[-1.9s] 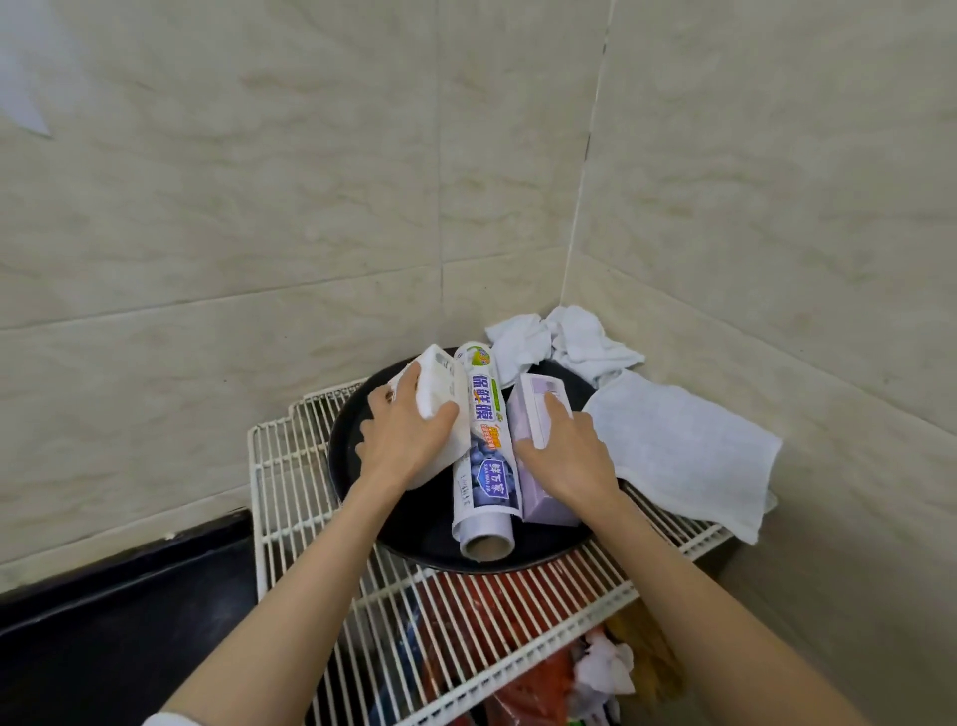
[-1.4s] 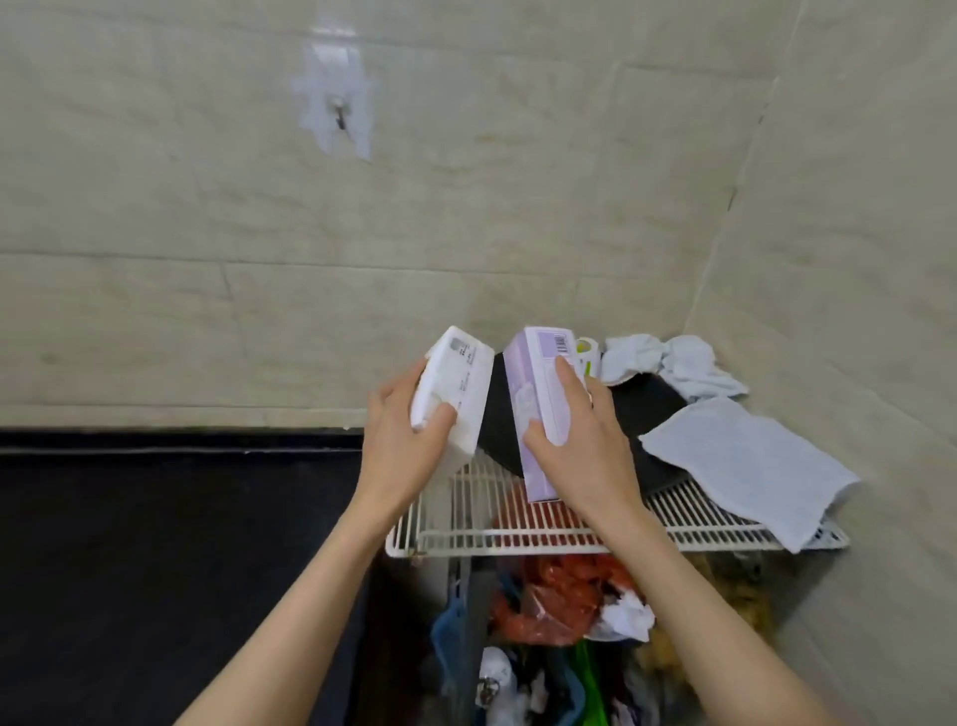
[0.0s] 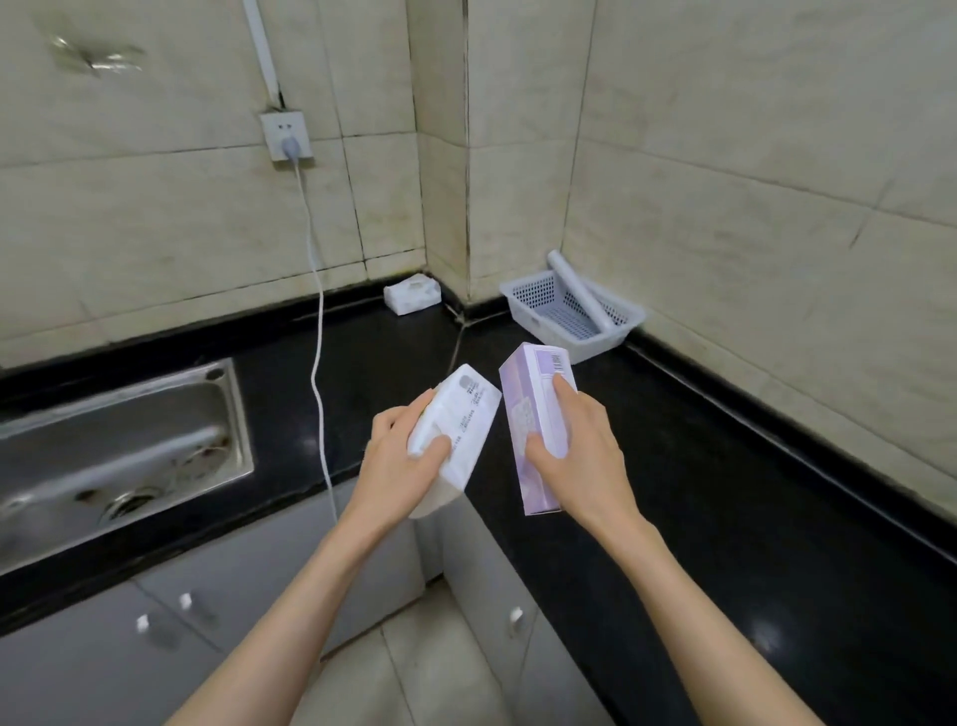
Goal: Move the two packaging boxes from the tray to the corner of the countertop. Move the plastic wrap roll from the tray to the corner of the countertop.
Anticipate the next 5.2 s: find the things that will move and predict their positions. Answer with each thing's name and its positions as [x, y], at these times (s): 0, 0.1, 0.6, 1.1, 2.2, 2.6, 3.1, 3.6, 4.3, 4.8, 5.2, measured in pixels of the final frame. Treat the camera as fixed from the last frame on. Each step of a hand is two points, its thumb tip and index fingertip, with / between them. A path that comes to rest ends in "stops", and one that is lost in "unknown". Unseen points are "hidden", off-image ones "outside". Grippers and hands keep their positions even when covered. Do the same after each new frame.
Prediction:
white box-shaped tissue pack: [450, 437] [444, 394] [439, 352] [442, 320] stops
purple cardboard box: [540, 427] [523, 381] [502, 346] [501, 332] [513, 341] stops
left hand: [442, 438]/[442, 388] [434, 392]/[433, 353] [437, 346]/[430, 328] [434, 336]/[444, 317] [642, 431]/[674, 399] outside unknown
right hand: [533, 428]/[554, 370] [517, 382]/[538, 332] [496, 344]/[509, 321] [499, 344]/[508, 323] [694, 486]/[756, 460] unknown

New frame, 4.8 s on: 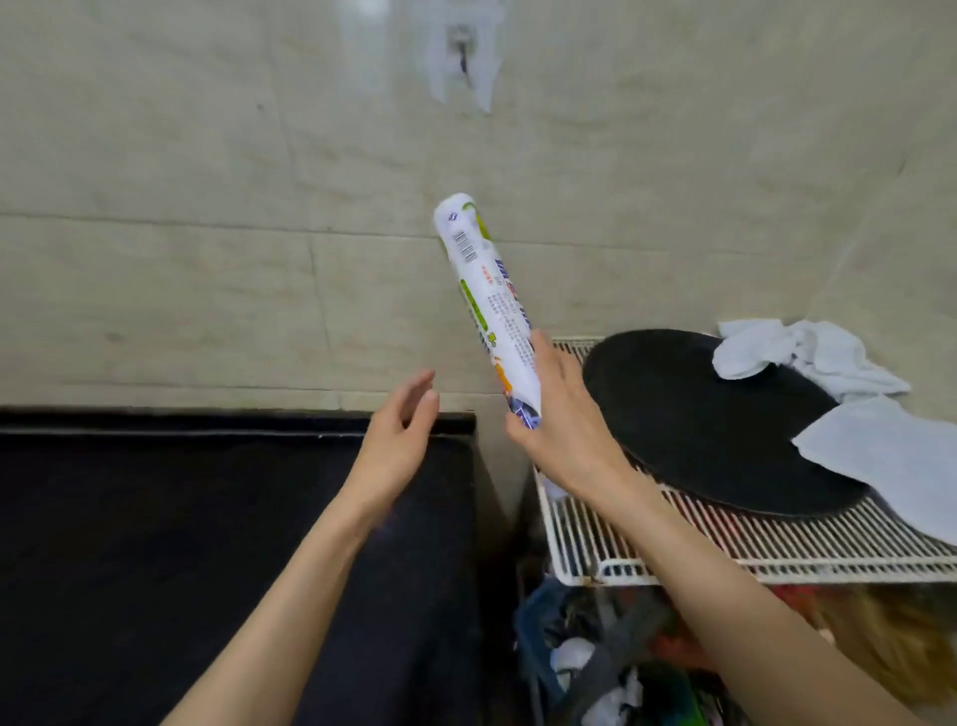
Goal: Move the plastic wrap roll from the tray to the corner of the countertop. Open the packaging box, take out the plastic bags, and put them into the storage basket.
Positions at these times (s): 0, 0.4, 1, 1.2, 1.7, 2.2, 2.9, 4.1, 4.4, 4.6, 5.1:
thick plastic wrap roll: [493, 317] outside hidden hidden outside outside outside stops
printed paper sleeve for plastic wrap: [492, 314] outside hidden hidden outside outside outside stops
left hand: [436, 390]/[437, 367] outside outside outside outside outside outside outside outside outside outside
right hand: [510, 408]/[533, 326] outside outside outside outside outside outside outside outside outside outside

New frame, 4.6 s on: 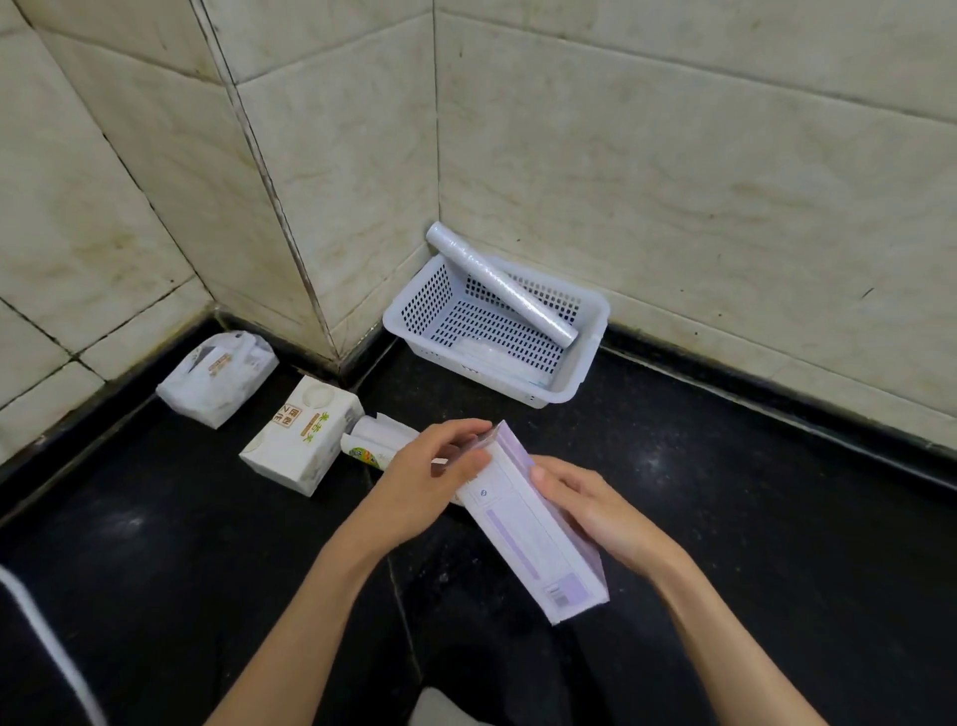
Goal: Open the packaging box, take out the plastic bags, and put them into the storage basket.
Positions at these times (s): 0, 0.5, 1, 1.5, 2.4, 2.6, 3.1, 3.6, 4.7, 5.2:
purple cardboard box: [532, 522] [518, 528] [528, 504] [538, 481] [549, 497] [567, 493] [626, 455] [654, 435] stops
thick plastic wrap roll: [386, 445] [386, 445] [386, 445] [386, 445] [386, 445] [386, 445] [386, 445] [386, 445] [386, 445] [439, 450]
printed paper sleeve for plastic wrap: [381, 448] [381, 448] [381, 448] [381, 448] [381, 448] [381, 448] [381, 448] [381, 448] [381, 448] [435, 486]
thick folded bundle of plastic bags: hidden hidden hidden hidden [497, 469] [498, 451] [503, 424] [484, 343] [502, 361] [502, 361]
left hand: [484, 448]/[495, 421] [415, 401]/[434, 409] [512, 467]/[527, 432] [528, 473]/[537, 436] [477, 449]/[488, 445] [468, 434]/[486, 432] [470, 425]/[461, 433] [456, 339]/[448, 331] [456, 374]/[460, 354] [422, 514]/[424, 499]
right hand: [525, 468]/[500, 465] [509, 534]/[496, 473] [506, 506]/[520, 455] [510, 497]/[535, 439] [544, 514]/[533, 449] [558, 498]/[547, 446] [603, 457]/[616, 418] [625, 434]/[654, 404] [587, 427]/[602, 402] [469, 504]/[479, 470]

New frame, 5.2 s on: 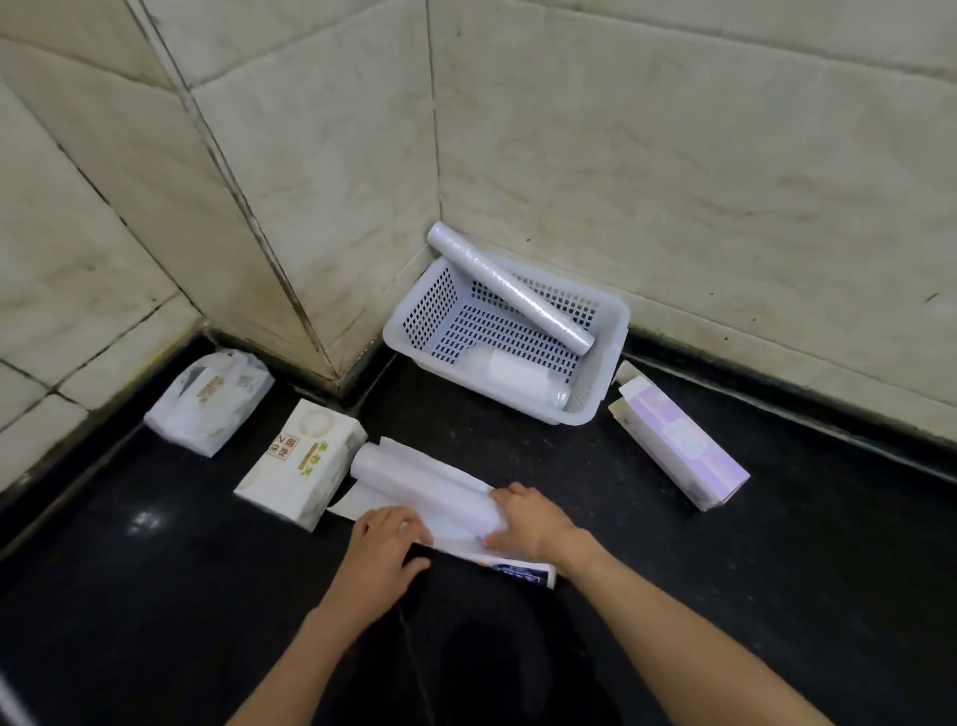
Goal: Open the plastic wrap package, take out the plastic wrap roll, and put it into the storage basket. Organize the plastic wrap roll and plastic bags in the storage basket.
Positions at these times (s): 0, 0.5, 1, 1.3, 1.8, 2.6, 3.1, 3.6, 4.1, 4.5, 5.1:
white box-shaped tissue pack: [301, 463] [301, 463] [301, 463] [301, 463] [301, 463] [301, 463] [301, 463] [257, 426] [196, 368] [190, 374] [190, 374]
thick plastic wrap roll: [449, 500] [619, 432] [907, 411] [857, 411] [564, 309] [497, 289] [497, 307] stops
printed paper sleeve for plastic wrap: [446, 540] [529, 526] [671, 371] [720, 447] [709, 408] stops
left hand: [433, 553]/[434, 535] [506, 532]/[511, 532] [664, 401]/[680, 401] [692, 442]/[720, 415] [493, 375]/[483, 343] [479, 376]/[478, 356] [372, 447]/[346, 394] [268, 453]/[228, 386] [199, 392]/[170, 347] [254, 406]/[235, 369] [460, 334]/[471, 301]
right hand: [483, 538]/[493, 496] [634, 492]/[645, 445] [876, 471]/[932, 435] [837, 463]/[881, 435] [575, 347]/[584, 320] [515, 329]/[534, 302] [414, 396]/[416, 365] [388, 507]/[373, 437] [388, 507]/[373, 435] [387, 487]/[378, 425] [527, 310]/[527, 290]

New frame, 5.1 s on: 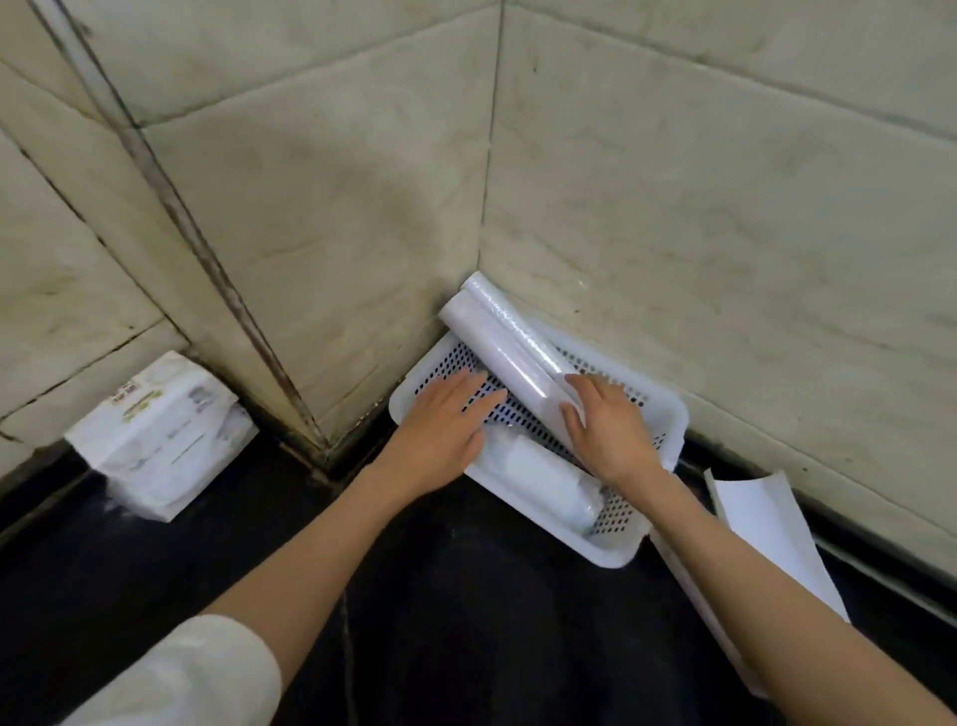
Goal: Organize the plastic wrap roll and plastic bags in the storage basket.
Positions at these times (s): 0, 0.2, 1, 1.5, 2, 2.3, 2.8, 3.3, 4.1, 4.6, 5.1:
thick plastic wrap roll: [523, 382] [534, 387] [541, 369] [550, 363] stops
thin plastic wrap roll: [535, 344] [534, 347] [569, 300] [526, 348] [523, 370] [522, 382] stops
thick folded bundle of plastic bags: [538, 476] [538, 476] [538, 476] [538, 476] [538, 476] [538, 476] [518, 465] [562, 428] [439, 384] [437, 381] [527, 440]
thin folded bundle of clear plastic bags: hidden hidden hidden hidden hidden hidden hidden [512, 452] [508, 466] [529, 458] [623, 423]
left hand: [479, 424]/[498, 383] [517, 388]/[545, 350] [525, 383]/[524, 350] [467, 348]/[482, 325] [487, 396]/[494, 345] [485, 407]/[489, 354] [482, 406]/[490, 354] [512, 400]/[508, 383] [430, 369]/[426, 360] [426, 367]/[418, 358] [518, 428]/[503, 412]
right hand: [565, 405]/[568, 376] [568, 380]/[578, 374] [600, 362]/[615, 342] [552, 401]/[566, 381] [549, 411]/[555, 388] [536, 452]/[545, 435] [528, 477]/[540, 469] [556, 424]/[558, 423] [531, 469]/[535, 441] [539, 459]/[538, 455] [628, 424]/[627, 428]

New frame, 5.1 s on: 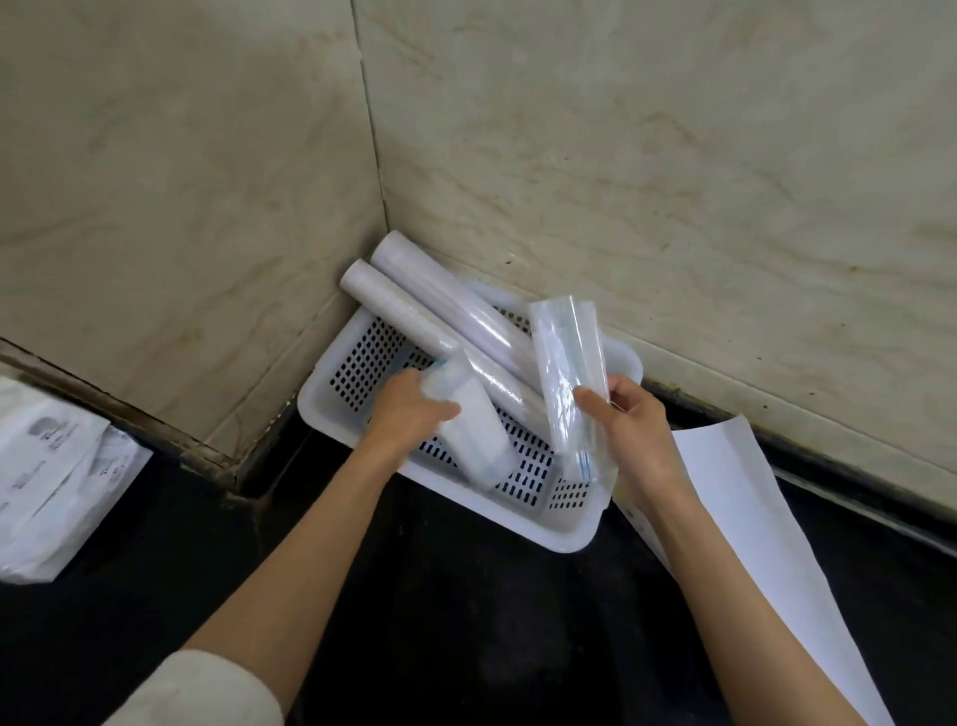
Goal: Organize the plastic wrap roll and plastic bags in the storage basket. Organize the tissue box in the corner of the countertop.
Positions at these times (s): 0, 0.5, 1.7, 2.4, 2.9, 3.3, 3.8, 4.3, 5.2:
white box-shaped tissue pack: [33, 449] [33, 449] [33, 449] [33, 449] [33, 449] [33, 449] [44, 437] [31, 442] [11, 544]
thick folded bundle of plastic bags: [468, 419] [461, 424] [487, 456] [482, 481] [484, 474] stops
thin folded bundle of clear plastic bags: [571, 388] [565, 385] [509, 410] [484, 448] [506, 442] stops
crumpled soft white tissue pack: [72, 516] [72, 516] [72, 516] [72, 516] [72, 516] [72, 516] [72, 516] [51, 520] outside
left hand: [456, 407]/[439, 389] [435, 396]/[427, 404] [436, 421]/[418, 434] [471, 451]/[472, 434] [240, 612]/[244, 537] outside outside outside outside
right hand: [576, 390]/[575, 393] [569, 386]/[570, 386] [517, 403]/[527, 407] [512, 479]/[491, 452] [370, 556]/[360, 469] [141, 595]/[114, 516] [64, 519]/[105, 494] [69, 512]/[52, 507] [36, 485]/[32, 514]

